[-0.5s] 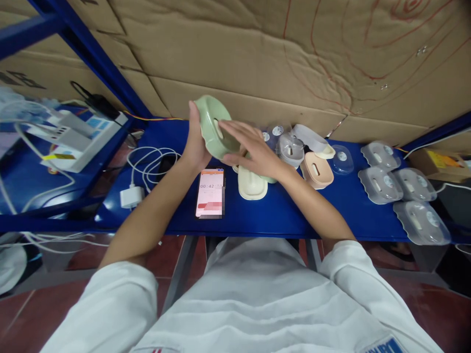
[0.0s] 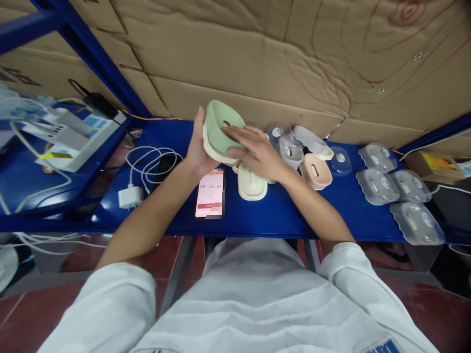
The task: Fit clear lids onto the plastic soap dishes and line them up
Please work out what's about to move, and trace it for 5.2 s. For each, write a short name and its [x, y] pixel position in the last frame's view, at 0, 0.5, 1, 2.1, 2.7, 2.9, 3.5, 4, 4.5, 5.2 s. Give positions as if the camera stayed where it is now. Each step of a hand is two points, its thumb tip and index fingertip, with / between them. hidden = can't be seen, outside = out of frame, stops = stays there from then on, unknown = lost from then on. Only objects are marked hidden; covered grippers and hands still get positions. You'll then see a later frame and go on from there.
green slotted soap dish insert: [224, 126] [254, 138] [253, 130] stops
cream soap dish base: [213, 150] [213, 126] [257, 104] [271, 129] stops
clear soap dish lid: [378, 184] [378, 184] [378, 184] [363, 183] [258, 107] [272, 124] hidden hidden hidden hidden
grey slotted soap dish insert: [378, 187] [378, 187] [378, 187] [362, 187] [229, 133] [224, 131] [255, 113] [291, 126] stops
cream soap dish base: hidden hidden hidden hidden [229, 134] [225, 133] [233, 139] [203, 121] [205, 127] [216, 132]
clear soap dish lid: [418, 222] [418, 222] [418, 222] [418, 222] [418, 222] [418, 222] [418, 222] [418, 222] [418, 222] [407, 211]
grey slotted soap dish insert: [418, 225] [418, 225] [418, 225] [418, 225] [418, 225] [418, 225] [418, 225] [418, 225] [418, 225] [406, 213]
left hand: [203, 103]/[235, 119] [185, 94]/[221, 107] [217, 115]/[221, 105] [233, 136]/[228, 129] [203, 113]/[241, 117] [199, 110]/[235, 118] [206, 113]/[248, 123] [176, 99]/[218, 110] [196, 102]/[201, 102] [222, 133]/[212, 119]
right hand: [228, 149]/[218, 130] [244, 146]/[241, 123] [254, 135]/[248, 129] [352, 186]/[370, 176] [249, 125]/[256, 104] [264, 126]/[274, 111] [263, 129]/[256, 108] [293, 128]/[290, 119] [323, 118]/[317, 110] [389, 207]/[408, 195]

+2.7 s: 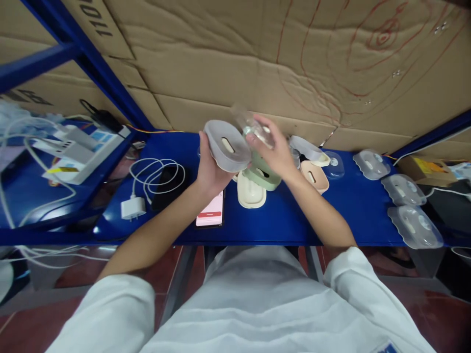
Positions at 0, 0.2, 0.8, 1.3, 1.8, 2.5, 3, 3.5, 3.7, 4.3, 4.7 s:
clear soap dish lid: [252, 126] [267, 137] hidden hidden hidden hidden hidden hidden hidden hidden hidden
grey slotted soap dish insert: [227, 145] [223, 144] [251, 127] [286, 136] stops
cream soap dish base: [228, 146] [224, 145] [232, 150] [204, 134] [205, 139] [215, 143] stops
clear soap dish lid: [416, 226] [416, 226] [416, 226] [416, 226] [416, 226] [402, 214] [358, 197] [254, 154] [294, 141] [313, 150] [313, 150]
grey slotted soap dish insert: [416, 228] [416, 228] [416, 228] [416, 228] [416, 228] [402, 216] [358, 200] [244, 161] [244, 161] [245, 161] [250, 166]
left hand: [204, 128]/[239, 130] [200, 125]/[234, 131] [206, 127]/[245, 135] [179, 115]/[217, 123] [197, 116]/[201, 116] [221, 144]/[211, 131] [255, 163]/[259, 153] [244, 182]/[232, 131] [234, 164]/[230, 127] [236, 154]/[237, 132] [241, 158]/[248, 140]
right hand: [246, 138]/[252, 117] [261, 137]/[270, 122] [259, 141]/[252, 122] [288, 138]/[285, 130] [314, 129]/[310, 122] [385, 211]/[402, 199] [354, 206]/[368, 192] [260, 181]/[263, 152] [301, 153]/[307, 137] [314, 152]/[313, 141] [251, 200]/[244, 171]

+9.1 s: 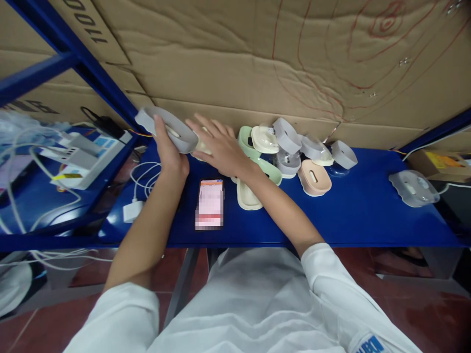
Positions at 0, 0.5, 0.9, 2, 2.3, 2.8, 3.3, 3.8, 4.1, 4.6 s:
cream soap dish base: [202, 146] [202, 146] [202, 146] [188, 148] [189, 147] [191, 145] [183, 151] [185, 149] [185, 150] [182, 151]
grey slotted soap dish insert: [191, 123] [186, 117] [221, 129] [208, 137] stops
cream soap dish base: hidden [176, 137] [169, 131] [174, 125] [175, 123] [230, 132] [234, 134] stops
clear soap dish lid: [414, 187] [414, 187] [414, 187] [414, 187] [414, 187] [414, 187] [414, 187] [414, 187] [406, 182] [249, 152]
grey slotted soap dish insert: [414, 190] [414, 190] [414, 190] [414, 190] [414, 190] [414, 190] [414, 190] [414, 190] [406, 184] [249, 157]
right hand: [193, 149]/[188, 123] [180, 142]/[179, 129] [207, 136]/[211, 137] [193, 155]/[181, 139] [181, 154]/[166, 138] [227, 140]/[229, 130] [323, 105]/[316, 93] [394, 201]/[414, 190] [394, 179]/[422, 175] [255, 177]/[258, 135]

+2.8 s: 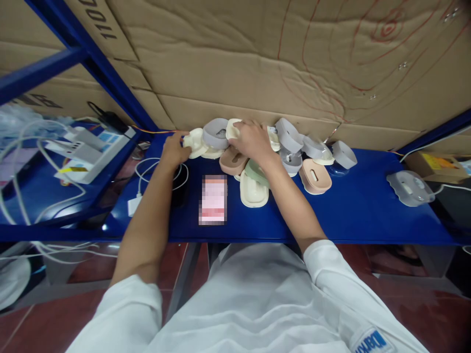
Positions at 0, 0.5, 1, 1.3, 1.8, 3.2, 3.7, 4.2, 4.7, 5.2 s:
cream soap dish base: [194, 142] [186, 147] stops
clear soap dish lid: [411, 187] [411, 187] [411, 187] [403, 181] [256, 147] hidden [333, 151] stops
grey slotted soap dish insert: [411, 190] [411, 190] [411, 190] [403, 183] [255, 152] [239, 148] [241, 152] [246, 147] [304, 128] [308, 135]
cream soap dish base: hidden hidden hidden hidden [252, 154] [239, 151] [239, 161] [239, 171] [242, 159] [241, 158]
left hand: [191, 150]/[187, 137] [185, 144]/[181, 139] [192, 146]/[183, 138] [186, 139]/[177, 128] [248, 175]/[249, 140] [227, 145]/[238, 143] [234, 156]/[247, 147] [231, 148]/[247, 146] stops
right hand: [231, 138]/[233, 128] [326, 105]/[319, 94] [391, 200]/[410, 190] [391, 179]/[418, 175] [260, 173]/[264, 132] unknown

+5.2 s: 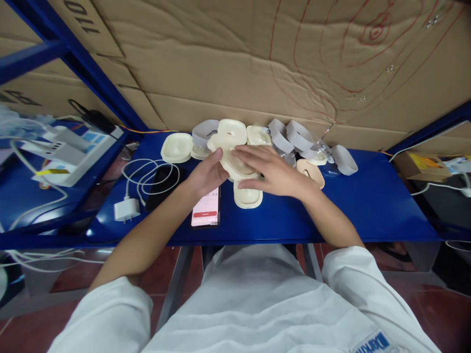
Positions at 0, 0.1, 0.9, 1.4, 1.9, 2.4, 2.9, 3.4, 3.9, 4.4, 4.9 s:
clear soap dish lid: [324, 151] [324, 151] [324, 151] [324, 151] [324, 151] [324, 151] [324, 151] [324, 151] [329, 149] [344, 157] [264, 216]
cream soap dish base: [234, 159] [229, 154] [266, 125] [261, 126] stops
green slotted soap dish insert: [262, 172] [262, 172] [262, 172] [262, 172] [277, 187] [265, 203] [259, 210] [262, 213] [263, 217] stops
cream soap dish base: [248, 196] [248, 196] [248, 196] [251, 187] [262, 220] [262, 222] [260, 227] [261, 220] [263, 218] [263, 218] [264, 223]
left hand: [221, 145]/[237, 145] [218, 143]/[236, 144] [230, 151]/[243, 143] [258, 207]/[255, 201] [259, 243]/[254, 240] [252, 230]/[257, 213] [256, 233]/[259, 224] [254, 234]/[260, 229] [255, 235]/[260, 230] [251, 231]/[253, 227] [253, 233]/[254, 209]
right hand: [242, 180]/[234, 154] [236, 185]/[228, 164] [269, 133]/[270, 115] [326, 182]/[325, 172] [273, 206]/[267, 190] [277, 218]/[264, 213] [271, 229]/[260, 222] [272, 234]/[261, 231] [321, 146]/[330, 137] [340, 174]/[348, 159] [280, 233]/[272, 213]

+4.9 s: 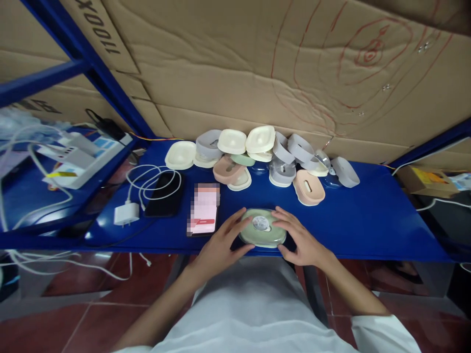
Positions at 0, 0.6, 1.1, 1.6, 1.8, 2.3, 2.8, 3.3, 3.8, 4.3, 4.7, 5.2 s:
clear soap dish lid: hidden hidden hidden hidden hidden hidden hidden hidden hidden [320, 163] [327, 167] [263, 206]
cream soap dish base: [232, 141] [232, 141] [232, 141] [232, 141] [232, 141] [226, 143] [263, 203] [257, 210] [261, 206] [261, 207] [261, 207] [262, 211]
clear soap dish lid: [262, 227] [264, 228] [272, 232] [363, 213] [363, 200] stops
grey slotted soap dish insert: [301, 148] [301, 148] [301, 148] [301, 148] [301, 148] [300, 147] [295, 185] [276, 200] [261, 203] [261, 204] [261, 204] [262, 210]
green slotted soap dish insert: [262, 229] [264, 231] [272, 235] [363, 215] [363, 203] stops
cream soap dish base: [262, 233] [264, 235] [270, 241] [360, 218] [360, 205] [364, 205] stops
left hand: [250, 244]/[252, 218] [251, 245]/[257, 223] [249, 246]/[255, 224] [230, 179]/[236, 170] [231, 157]/[237, 145] [212, 152]/[218, 148] [246, 204]/[252, 207] [244, 220]/[255, 202] [246, 218]/[254, 206] [247, 213]/[254, 207] [247, 213]/[258, 181] [248, 220]/[261, 192]
right hand: [278, 245]/[270, 223] [274, 249]/[270, 228] [282, 254]/[278, 233] [362, 227]/[372, 213] [360, 207]/[376, 195] [296, 158]/[298, 149] [304, 210]/[303, 197] [282, 222]/[277, 210] [270, 227]/[262, 213] [315, 158]/[319, 155] [322, 190]/[331, 169] [278, 228]/[270, 210]

